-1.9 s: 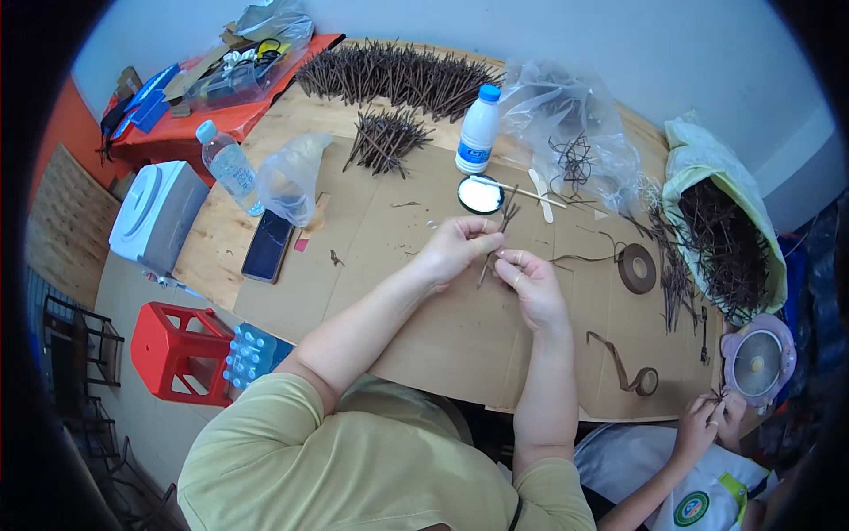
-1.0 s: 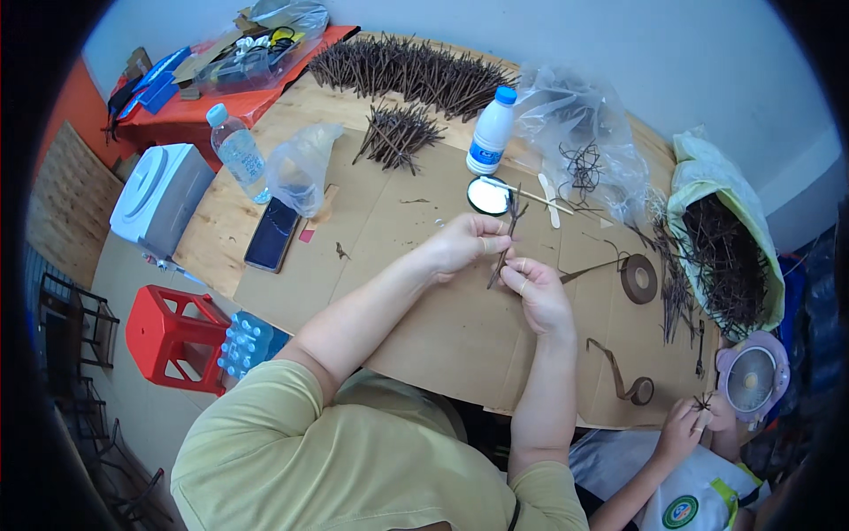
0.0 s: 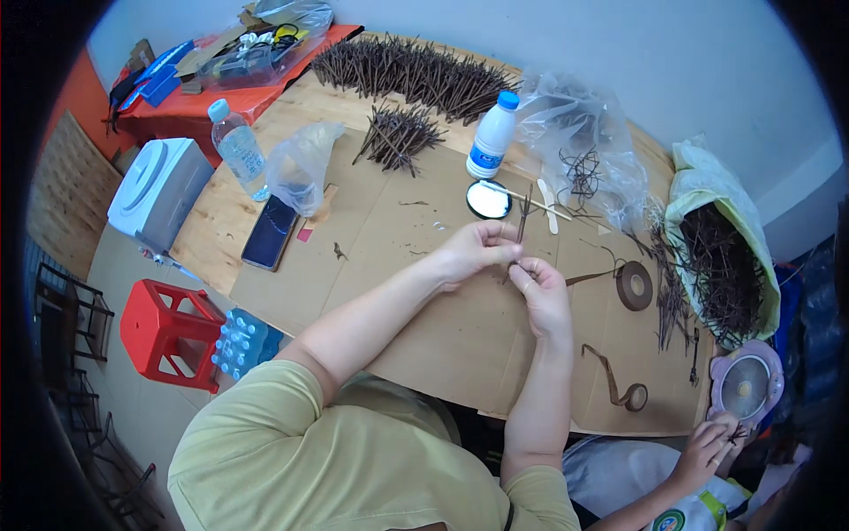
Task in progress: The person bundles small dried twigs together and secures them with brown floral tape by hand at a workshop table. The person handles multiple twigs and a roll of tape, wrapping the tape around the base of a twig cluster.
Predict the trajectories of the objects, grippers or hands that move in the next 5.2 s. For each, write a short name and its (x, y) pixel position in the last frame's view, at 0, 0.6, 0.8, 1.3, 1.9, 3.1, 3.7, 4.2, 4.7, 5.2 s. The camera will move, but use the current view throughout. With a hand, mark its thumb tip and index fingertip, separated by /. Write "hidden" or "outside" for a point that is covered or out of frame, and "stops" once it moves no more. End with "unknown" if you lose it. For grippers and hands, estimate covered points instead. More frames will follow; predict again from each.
brown twig bundle: (519, 236) (523, 231) (516, 233) (524, 227) (521, 234) (458, 287) (457, 278) stops
thin wooden glue stick: (528, 200) (528, 200) (528, 200) (528, 200) (528, 200) (528, 200) (523, 197) (521, 222) (524, 219) (532, 214)
left hand: (517, 248)/(522, 237) (518, 244)/(528, 236) (516, 250)/(522, 240) (519, 249)/(527, 236) (518, 249)/(528, 236) (482, 270)/(494, 264) (474, 253)/(485, 251) (470, 242)/(479, 242) stops
right hand: (515, 268)/(512, 263) (518, 269)/(516, 264) (516, 269)/(515, 263) (521, 267)/(519, 263) (518, 271)/(515, 266) (508, 271)/(516, 265) (529, 204)/(530, 196) (531, 222)/(529, 217) (535, 218)/(530, 215) (537, 205)/(535, 191)

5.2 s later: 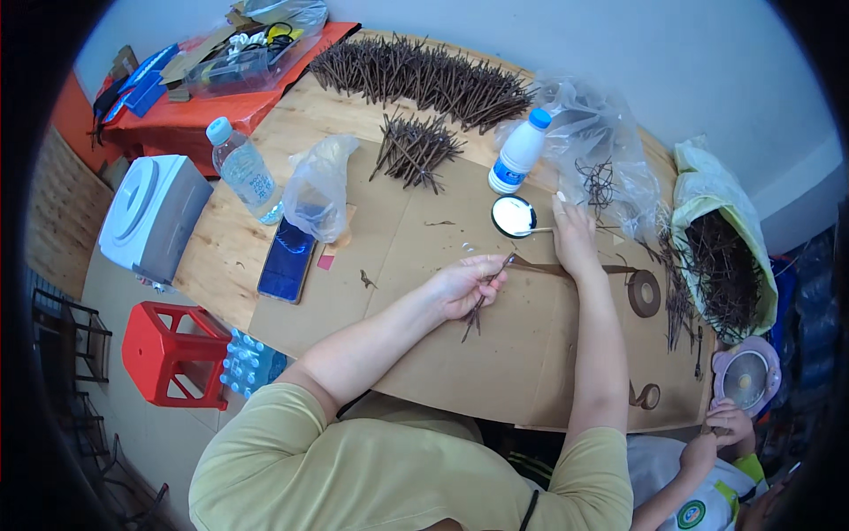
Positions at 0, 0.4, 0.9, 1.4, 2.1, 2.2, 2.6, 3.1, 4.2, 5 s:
brown twig bundle: (484, 295) (480, 301) (475, 273) (485, 260) (514, 321) (516, 328) (509, 330) hidden hidden hidden
left hand: (499, 261)/(506, 262) (507, 268)/(513, 267) (524, 282)/(528, 275) (527, 276)/(526, 271) (535, 286)/(536, 276) (537, 294)/(537, 282) (531, 297)/(530, 277) (418, 170)/(425, 166) (395, 156)/(404, 145) (371, 145)/(367, 142)
right hand: (558, 221)/(556, 206) (523, 266)/(523, 265) (536, 272)/(538, 273) (537, 277)/(538, 275) (538, 309)/(551, 283) (541, 315)/(562, 287) (542, 317)/(558, 296) (542, 310)/(552, 294) (544, 308)/(550, 296) (537, 309)/(544, 297)

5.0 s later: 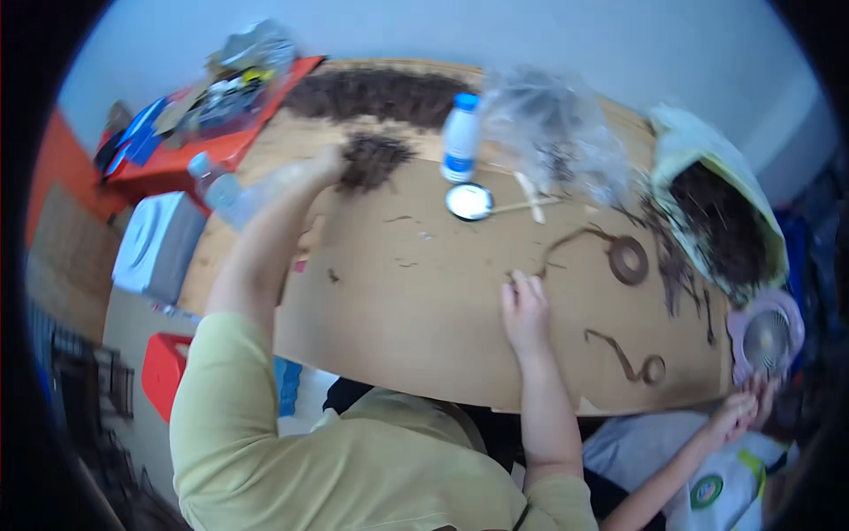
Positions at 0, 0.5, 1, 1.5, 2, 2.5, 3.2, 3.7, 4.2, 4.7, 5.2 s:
brown twig bundle: hidden hidden (680, 298) (669, 274) (443, 217) (435, 206) (441, 211) (434, 209) (423, 200) stops
thin wooden glue stick: (517, 206) (517, 206) (517, 206) (517, 206) (517, 206) (516, 208) (496, 212) (500, 219) (517, 202) stops
left hand: (345, 160)/(342, 158) (534, 274)/(541, 293) (520, 320)/(532, 314) (488, 291)/(500, 289) (447, 237)/(457, 240) (444, 231)/(448, 227) (445, 230)/(457, 223) (439, 226)/(449, 221) (430, 222)/(437, 217) (426, 223)/(427, 218) (416, 231)/(413, 226)
right hand: (508, 288)/(515, 275) (486, 324)/(494, 300) (681, 309)/(687, 312) (661, 285)/(658, 284) (462, 260)/(465, 261) (518, 211)/(516, 200) (502, 221)/(501, 212) (503, 226)/(504, 220) (522, 206)/(520, 199) (487, 239)/(497, 222) (587, 304)/(592, 295)

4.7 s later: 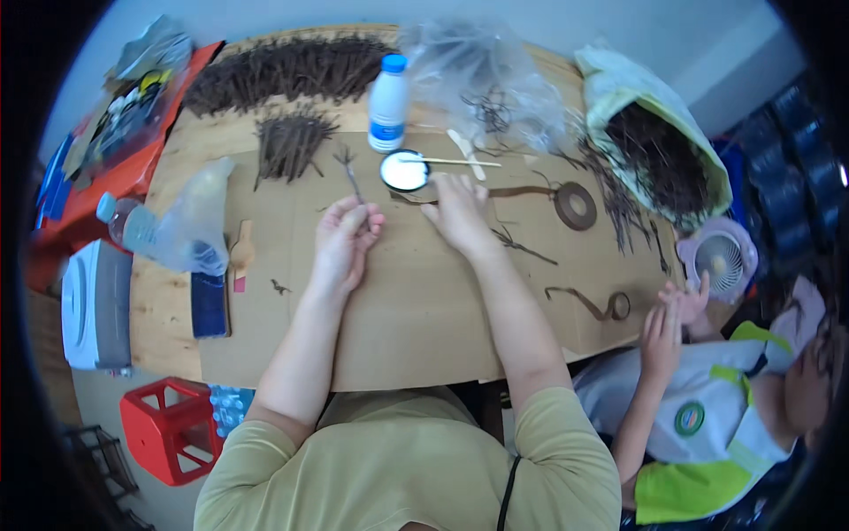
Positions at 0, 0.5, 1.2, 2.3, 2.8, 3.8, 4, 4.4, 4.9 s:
brown twig bundle: (353, 182) (351, 181) (357, 210) stops
brown twig bundle: (523, 247) (527, 251) (484, 252) (421, 262) (429, 270) (427, 263) (422, 267) (426, 262) (408, 249)
left hand: (362, 207)/(362, 200) (351, 216)/(346, 212) (362, 221)/(350, 214) (421, 263)/(428, 263) (427, 267)/(430, 266) (418, 249)/(424, 254) (418, 249)/(424, 253) (416, 249)/(426, 255) (404, 233)/(409, 239)
right hand: (428, 209)/(436, 189) (543, 257)/(546, 247) (489, 277)/(481, 274) (432, 298)/(426, 280) (433, 301)/(430, 291) (433, 301)/(430, 295) (429, 300)/(423, 297) (438, 293)/(424, 293) (434, 302)/(421, 305)

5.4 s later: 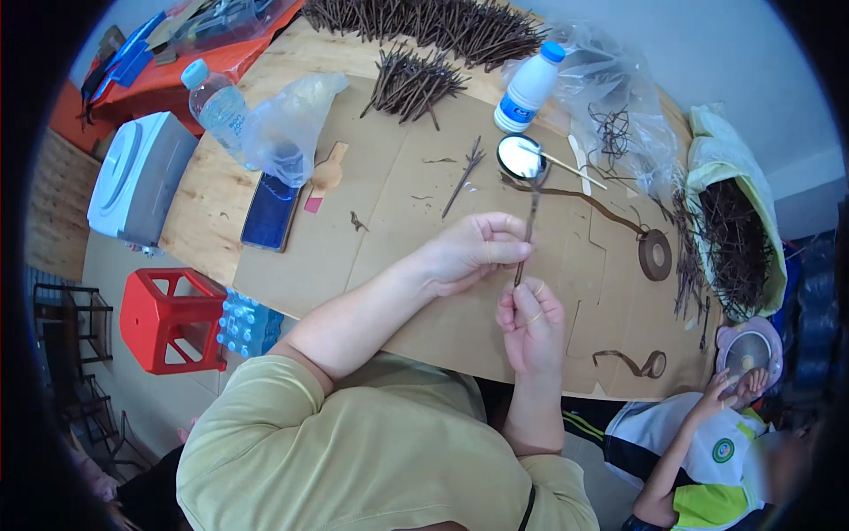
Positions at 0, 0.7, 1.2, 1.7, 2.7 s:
brown twig bundle: (529, 226) (511, 206) (509, 250) (502, 283) (482, 243)
left hand: (524, 249)/(529, 241) (520, 232)/(515, 229) (520, 260)/(538, 236) (526, 260)/(538, 237) (495, 210)/(499, 197)
right hand: (524, 288)/(515, 283) (536, 272)/(539, 263) (554, 277)/(563, 267) (553, 251)/(566, 231) (557, 180)/(554, 159)

